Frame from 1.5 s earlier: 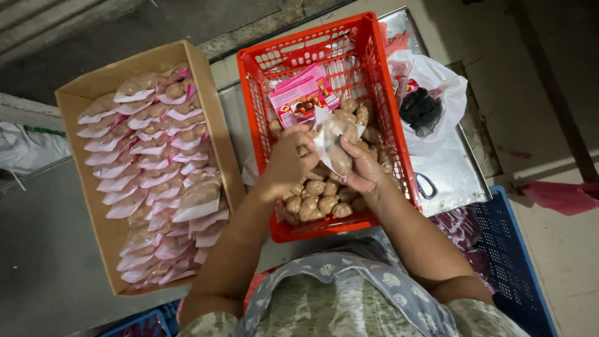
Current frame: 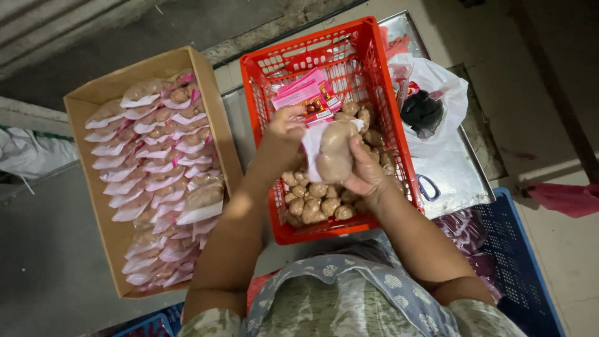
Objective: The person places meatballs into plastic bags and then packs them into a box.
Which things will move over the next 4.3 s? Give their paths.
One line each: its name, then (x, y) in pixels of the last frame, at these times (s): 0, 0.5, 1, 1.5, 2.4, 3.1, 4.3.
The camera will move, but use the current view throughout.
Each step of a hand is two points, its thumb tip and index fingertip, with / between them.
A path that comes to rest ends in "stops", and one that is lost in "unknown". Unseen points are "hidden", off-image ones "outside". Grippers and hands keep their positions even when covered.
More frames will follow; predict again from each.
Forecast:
clear plastic bag of meatballs: (333, 152) (329, 149) (332, 155) (332, 155) (331, 154) (341, 167) (336, 176)
left hand: (303, 137)/(308, 116) (325, 146)/(314, 148) (318, 139)/(312, 144) (317, 162)/(307, 153) (307, 156)/(311, 143) (321, 170)/(325, 178) (321, 155)/(320, 158)
right hand: (352, 130)/(326, 134) (343, 128)/(330, 130) (363, 134)/(319, 133) (340, 139)/(335, 137) (354, 128)/(326, 132) (366, 134)/(334, 144) (336, 142)/(317, 158)

